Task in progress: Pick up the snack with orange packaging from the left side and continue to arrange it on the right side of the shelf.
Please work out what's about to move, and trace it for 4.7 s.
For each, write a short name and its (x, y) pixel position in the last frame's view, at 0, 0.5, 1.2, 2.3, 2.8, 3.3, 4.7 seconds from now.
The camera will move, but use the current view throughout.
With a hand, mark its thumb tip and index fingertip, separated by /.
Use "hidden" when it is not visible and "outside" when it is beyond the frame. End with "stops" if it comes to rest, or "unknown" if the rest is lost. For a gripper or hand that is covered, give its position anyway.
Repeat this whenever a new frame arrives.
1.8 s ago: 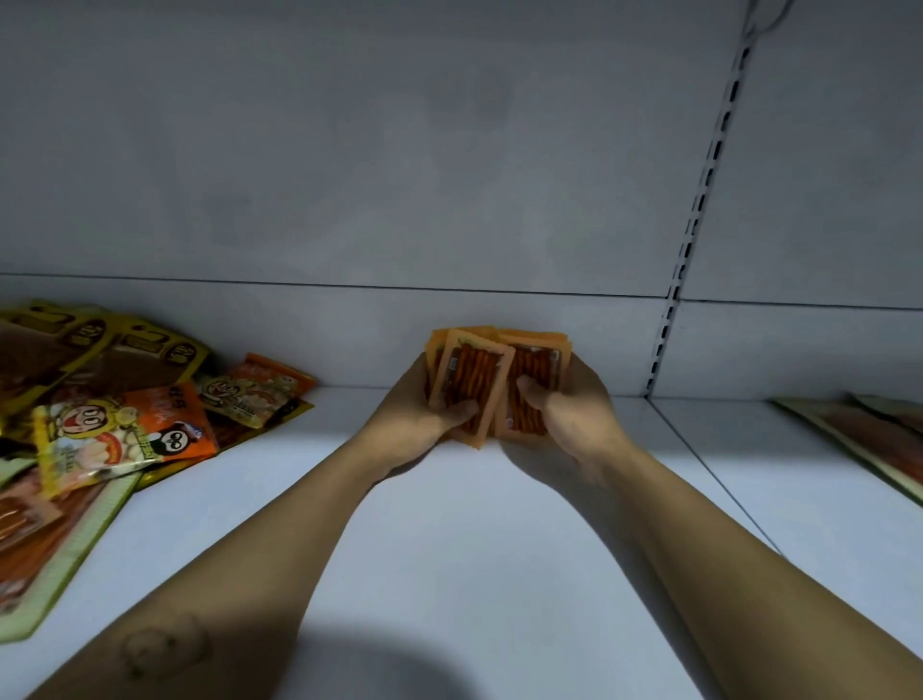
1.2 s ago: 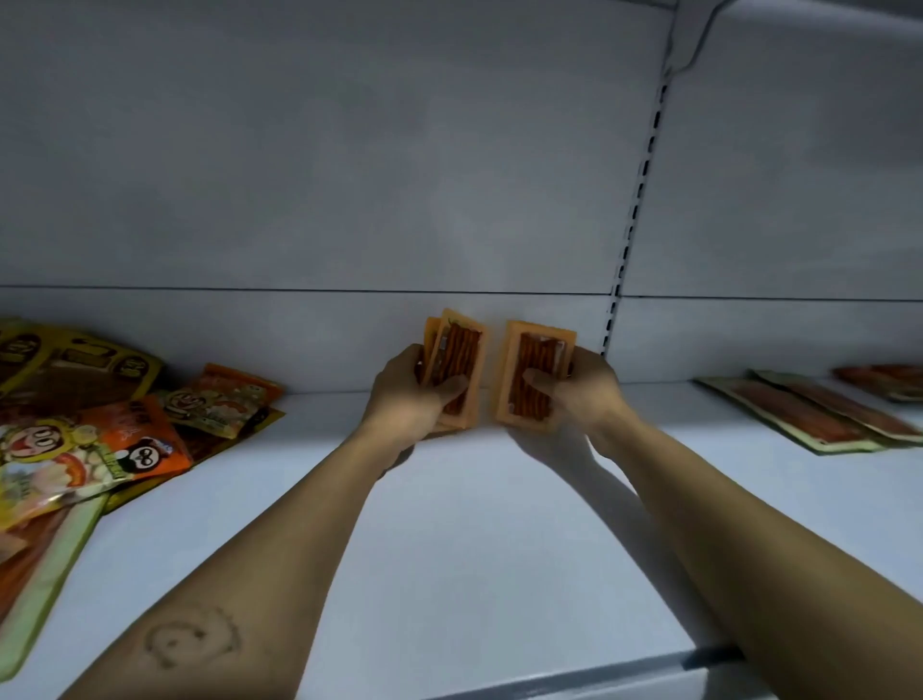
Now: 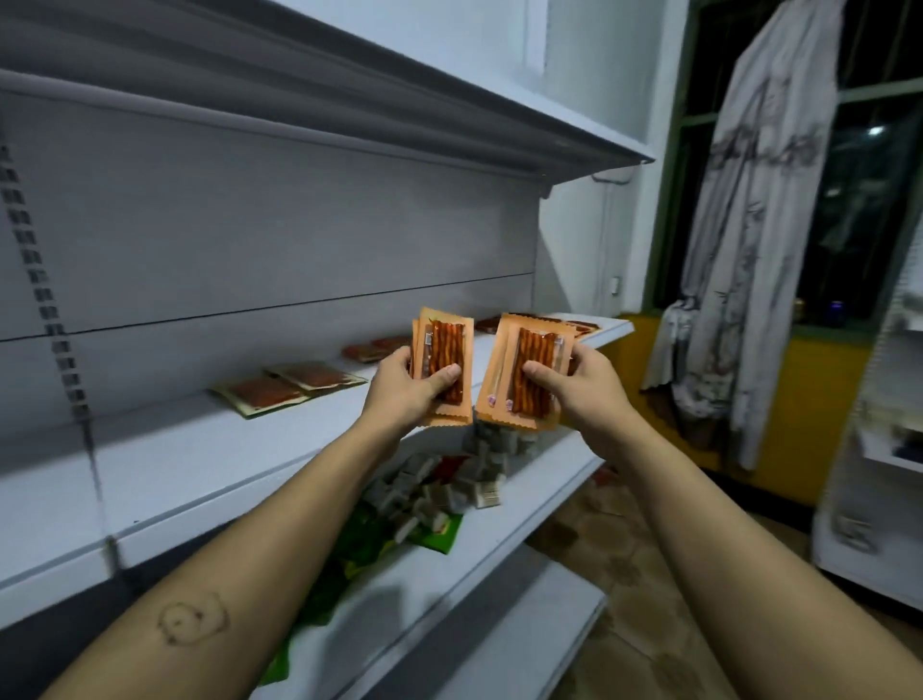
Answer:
stack of orange spicy-strip packets: (444, 367) (604, 364) (538, 301) (508, 315) (517, 314) (527, 318) (518, 314)
left hand: (458, 366)/(444, 355) (581, 348)/(580, 348) (529, 279)/(544, 298) (514, 311)/(509, 314) (521, 308)/(517, 311) (533, 313)/(529, 317) (526, 309)/(517, 312)
right hand: (527, 365)/(530, 351) (631, 361)/(632, 351) (542, 293)/(545, 294) (536, 331)/(530, 322) (544, 338)/(535, 331) (563, 319)/(559, 317) (555, 337)/(547, 333)

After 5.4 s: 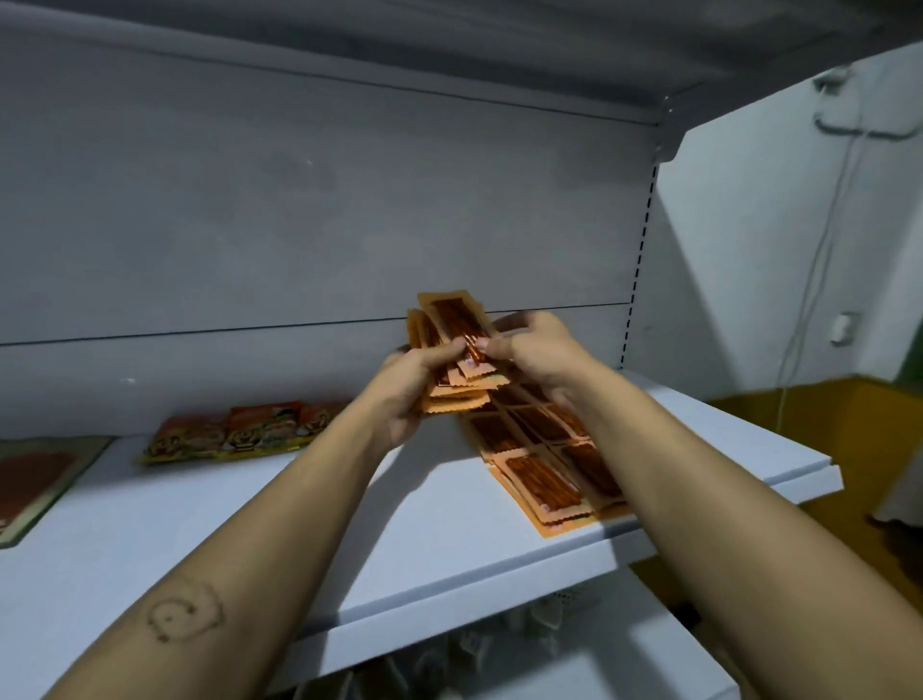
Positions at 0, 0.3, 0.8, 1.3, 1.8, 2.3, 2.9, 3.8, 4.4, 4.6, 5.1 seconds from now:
stack of orange spicy-strip packets: (450, 358) (431, 337) (424, 365) (433, 379) (446, 364) (440, 369) (484, 352) (522, 343) (523, 363) (524, 361) (524, 338)
orange spicy-strip packet: (459, 326) (455, 307) (474, 379) (481, 400) stops
orange spicy-strip packet: hidden hidden hidden hidden (462, 340) (503, 384) (504, 392) stops
orange spicy-strip packet: hidden hidden hidden hidden hidden hidden (500, 336) (541, 388) stops
orange spicy-strip packet: hidden hidden hidden hidden hidden hidden hidden (533, 336) (567, 372) (569, 381) (569, 380)
left hand: (465, 348)/(472, 355) (448, 323)/(450, 326) (436, 356)/(431, 359) (443, 371)/(435, 370) (458, 331)/(459, 351) (447, 361)/(448, 364) (493, 346)/(500, 348) (534, 340)/(523, 339) (528, 353)/(522, 357) (530, 349)/(521, 354) (541, 320)/(527, 327)
right hand: (477, 347)/(488, 336) (459, 328)/(464, 327) (468, 387)/(481, 382) (473, 388)/(482, 395) (462, 342)/(470, 353) (499, 384)/(514, 382) (508, 344)/(510, 343) (553, 315)/(548, 341) (573, 372)/(580, 358) (572, 380)/(577, 367) (535, 346)/(536, 313)

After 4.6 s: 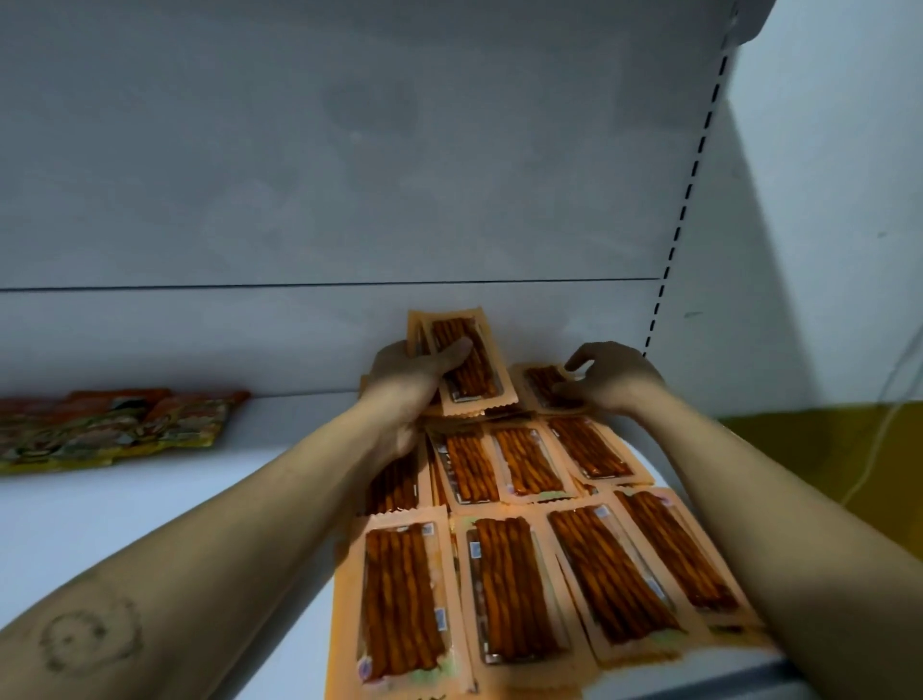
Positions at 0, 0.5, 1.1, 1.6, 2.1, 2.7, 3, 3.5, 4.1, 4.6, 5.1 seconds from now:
stack of orange spicy-strip packets: (461, 361) (445, 328) (287, 365) (311, 367) (305, 416) (326, 450) (352, 396) (463, 464) (482, 455) (470, 459) (466, 459)
orange spicy-strip packet: hidden (465, 324) (379, 440) (383, 472) stops
orange spicy-strip packet: hidden hidden hidden hidden (474, 407) (472, 447) (486, 455) (486, 455) hidden hidden hidden
orange spicy-strip packet: hidden hidden hidden hidden hidden hidden hidden (546, 421) (546, 449) (547, 448) (538, 452)
left hand: (467, 344)/(462, 349) (465, 303)/(458, 311) (302, 370)/(297, 362) (325, 368)/(318, 357) (310, 417)/(317, 421) (320, 449)/(329, 454) (349, 409)/(357, 379) (452, 461)/(475, 412) (530, 479)/(510, 415) (510, 486)/(487, 436) (503, 466)/(471, 419)
right hand: (551, 387)/(566, 368) (454, 345)/(477, 289) (383, 442)/(408, 389) (360, 375)/(390, 357) (462, 413)/(482, 398) (464, 451)/(467, 443) (430, 378)/(448, 375) (546, 384)/(561, 362) (582, 440)/(565, 412) (537, 448)/(517, 408) (560, 412)/(541, 386)

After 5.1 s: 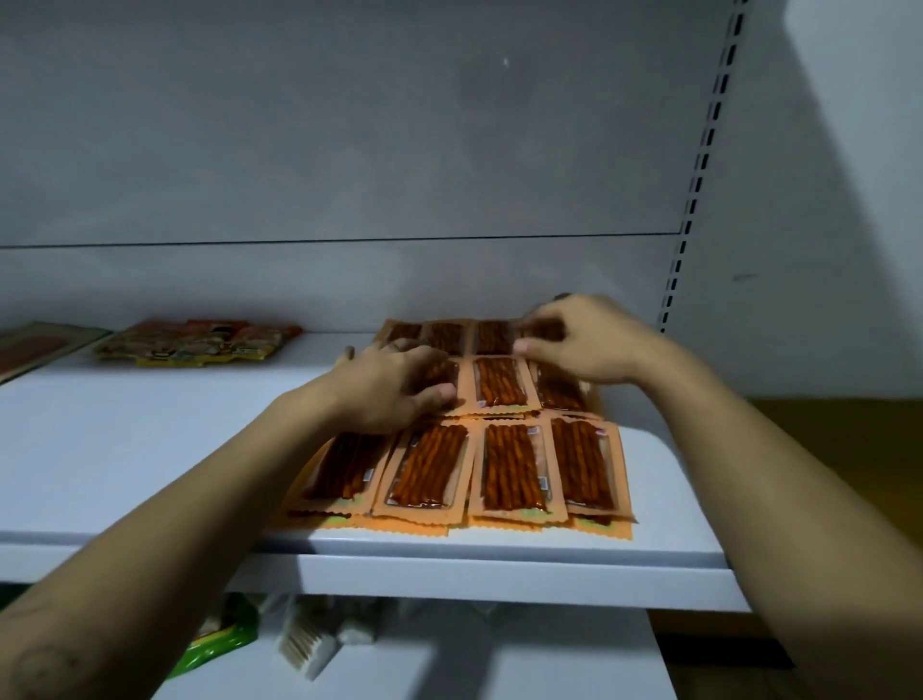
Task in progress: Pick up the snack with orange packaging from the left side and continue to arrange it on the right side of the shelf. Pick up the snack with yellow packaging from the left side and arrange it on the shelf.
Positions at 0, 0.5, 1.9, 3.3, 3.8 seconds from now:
left hand: (457, 386)/(448, 351) (448, 398)/(443, 358) (321, 405)/(339, 324) outside outside
right hand: (512, 345)/(509, 326) (537, 394)/(530, 365) (327, 359)/(377, 255) outside outside

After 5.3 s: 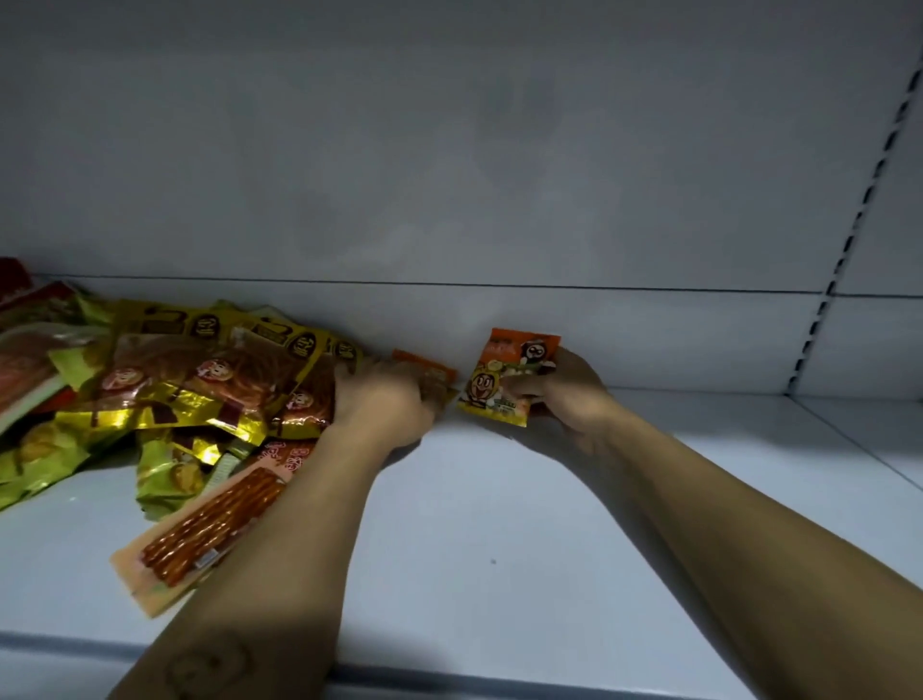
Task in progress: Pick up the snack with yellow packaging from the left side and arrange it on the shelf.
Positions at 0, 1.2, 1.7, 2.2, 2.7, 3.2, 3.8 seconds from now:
orange-yellow cartoon snack bag with black mascot: (511, 375) (446, 363) (416, 413) (431, 400) (502, 338) (446, 363) outside
orange-yellow cartoon snack bag: (424, 375) (395, 378) (378, 451) (396, 445) (445, 367) (379, 366) (890, 386)
long orange spicy-strip packet: (209, 527) hidden (249, 495) (284, 450) (421, 457) (413, 463) (413, 463)
left hand: (434, 389)/(415, 375) (381, 372)/(386, 351) (240, 557)/(180, 522) (257, 482)/(244, 478) (434, 475)/(403, 452) (415, 367)/(402, 377) outside
right hand: (500, 389)/(505, 370) (433, 396)/(434, 369) (408, 430)/(405, 416) (433, 420)/(428, 409) (479, 357)/(493, 338) (445, 391)/(442, 359) outside

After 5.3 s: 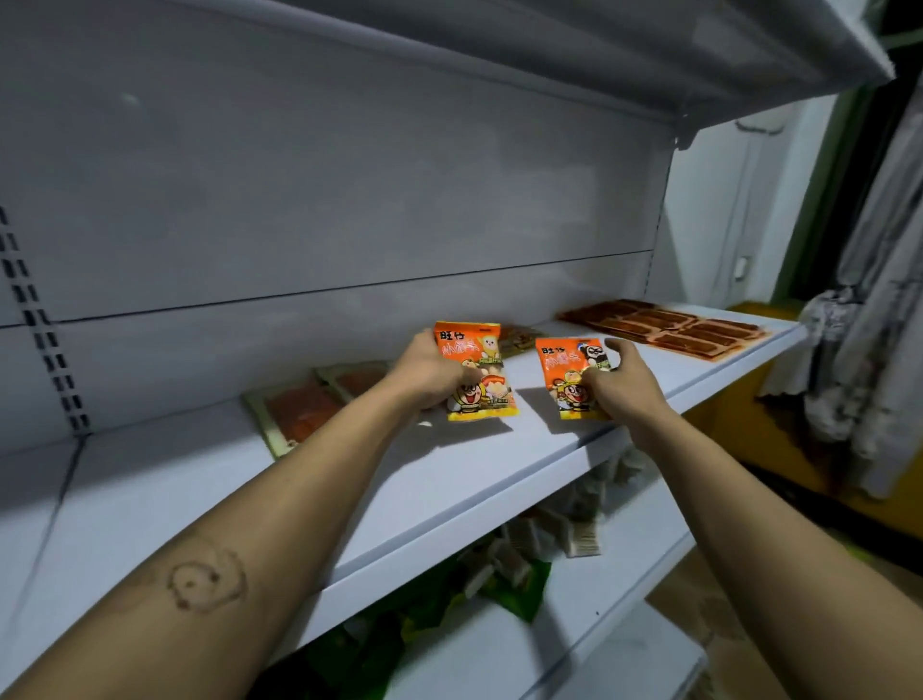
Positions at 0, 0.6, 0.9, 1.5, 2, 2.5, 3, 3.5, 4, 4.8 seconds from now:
orange-yellow cartoon snack bag with black mascot: (574, 378) (589, 338) (568, 345) (579, 347) (595, 339) (594, 337) (623, 327) stops
orange-yellow cartoon snack bag: (475, 371) (542, 356) (541, 358) (545, 358) (552, 360) (559, 356) (563, 346) (567, 343) (628, 344) (624, 356)
orange-yellow cartoon snack bag: hidden (438, 356) (438, 356) (438, 356) (438, 356) (438, 356) (444, 354) (510, 296) (570, 346) (568, 345)
orange-yellow cartoon snack bag: hidden (502, 333) (502, 333) (506, 329) (519, 327) (527, 323) (540, 323) stops
orange-yellow cartoon snack bag: hidden (533, 328) (533, 328) (526, 327) (542, 324) (545, 323) (555, 321) (567, 319) (579, 316) (579, 316)
left hand: (488, 375)/(468, 352) (532, 352)/(509, 359) (526, 352)/(519, 349) (536, 340)/(510, 333) (549, 338)/(525, 330) (550, 336)/(527, 331) (481, 339)/(459, 328) (529, 291)/(519, 290) (596, 344)/(576, 326) (591, 360)/(576, 357)
right hand: (586, 367)/(601, 337) (579, 342)/(565, 323) (558, 339)/(553, 332) (529, 345)/(509, 331) (551, 339)/(537, 330) (561, 328)/(538, 328) (538, 327)/(526, 320) (546, 283)/(531, 284) (632, 330)/(624, 310) (632, 355)/(619, 341)

